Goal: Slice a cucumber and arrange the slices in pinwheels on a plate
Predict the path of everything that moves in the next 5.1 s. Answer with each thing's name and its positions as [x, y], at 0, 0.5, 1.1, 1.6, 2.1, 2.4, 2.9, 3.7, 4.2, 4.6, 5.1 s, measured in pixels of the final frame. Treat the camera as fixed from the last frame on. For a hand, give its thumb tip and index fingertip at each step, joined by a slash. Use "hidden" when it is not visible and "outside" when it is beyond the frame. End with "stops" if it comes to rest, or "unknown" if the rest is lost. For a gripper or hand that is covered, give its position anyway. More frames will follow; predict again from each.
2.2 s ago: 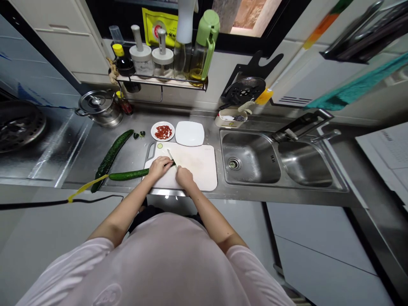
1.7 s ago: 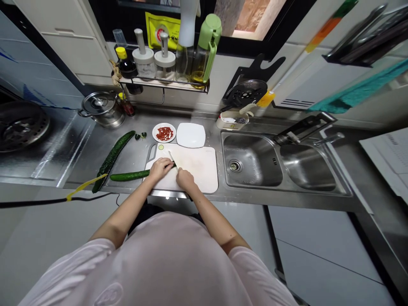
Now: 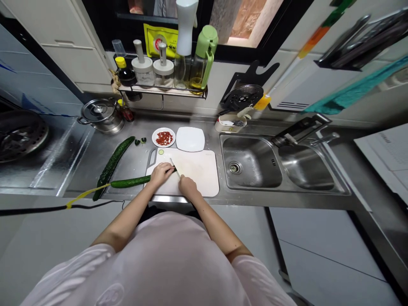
kitchen knife with black handle: [177, 171] [177, 170] [177, 170] [180, 173] [185, 171] [187, 173] [188, 175] [192, 174] stops
thin cucumber slice: hidden hidden hidden hidden hidden [181, 167] [180, 169] [163, 153] stops
left hand: [173, 169]/[175, 169] [173, 169]/[175, 169] [174, 169]/[175, 169] [174, 170]/[175, 169] [167, 164]/[168, 163] [173, 164]/[174, 162] [181, 169]/[181, 167] [161, 153]/[162, 150] [163, 154]/[164, 152] [164, 154]/[164, 152] [162, 159]/[161, 156]
right hand: [183, 181]/[181, 181] [183, 180]/[182, 180] [183, 182]/[182, 181] [187, 183]/[186, 183] [195, 180]/[193, 177] [193, 181]/[194, 171] [192, 181]/[192, 171] [200, 183]/[200, 175] [201, 183]/[201, 175] [200, 182]/[200, 175] [199, 179]/[199, 176]

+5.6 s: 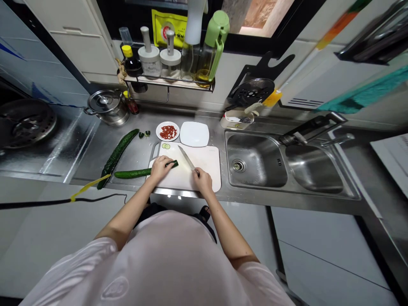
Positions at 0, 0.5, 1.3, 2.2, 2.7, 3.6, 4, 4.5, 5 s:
kitchen knife with black handle: [189, 162] [182, 163] [182, 167] [180, 164] [183, 169] [181, 166] [182, 169] [179, 164] [180, 166]
right hand: [195, 172]/[193, 170] [187, 173]/[187, 173] [186, 177]/[187, 177] [187, 174]/[185, 174] [189, 179]/[188, 178] [187, 176]/[185, 175] [188, 180]/[187, 180] [186, 175]/[184, 175] [187, 176]/[185, 176]

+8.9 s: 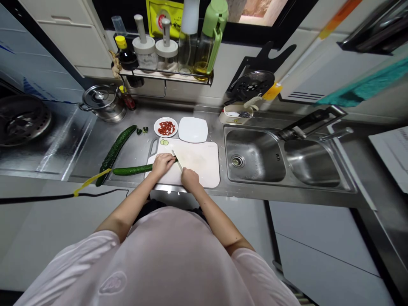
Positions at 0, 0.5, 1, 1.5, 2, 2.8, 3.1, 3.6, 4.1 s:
kitchen knife with black handle: [178, 163] [177, 160] [178, 161] [179, 163] [186, 164] [191, 168] stops
thin cucumber slice: hidden hidden hidden hidden [183, 158] [182, 161] [184, 159] [169, 143] [168, 143]
left hand: [175, 160]/[176, 160] [175, 161]/[176, 160] [175, 160]/[176, 160] [174, 160]/[176, 160] [171, 157]/[172, 153] [182, 162]/[183, 159] [182, 158]/[184, 157] [168, 143]/[168, 139] [166, 145]/[168, 143]
right hand: [185, 174]/[183, 173] [184, 171]/[182, 170] [184, 172]/[182, 172] [186, 174]/[184, 173] [194, 173]/[193, 172] [199, 173]/[199, 164] [202, 175]/[202, 167] stops

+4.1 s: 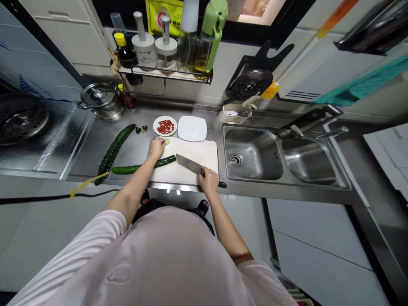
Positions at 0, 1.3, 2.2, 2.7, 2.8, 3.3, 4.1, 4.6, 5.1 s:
kitchen knife with black handle: [193, 166] [192, 163] [186, 156] [181, 157] [180, 157] [179, 158] [182, 165] [179, 161] [181, 166]
left hand: [165, 144]/[167, 142] [164, 143]/[167, 139] [172, 159]/[173, 156] stops
right hand: [202, 174]/[202, 167] [201, 169]/[201, 166] [187, 165]/[187, 167] [186, 168]/[186, 165] [186, 168]/[185, 167] [184, 169]/[184, 168] [188, 177]/[187, 175] [186, 172]/[184, 171] [188, 175]/[186, 175]

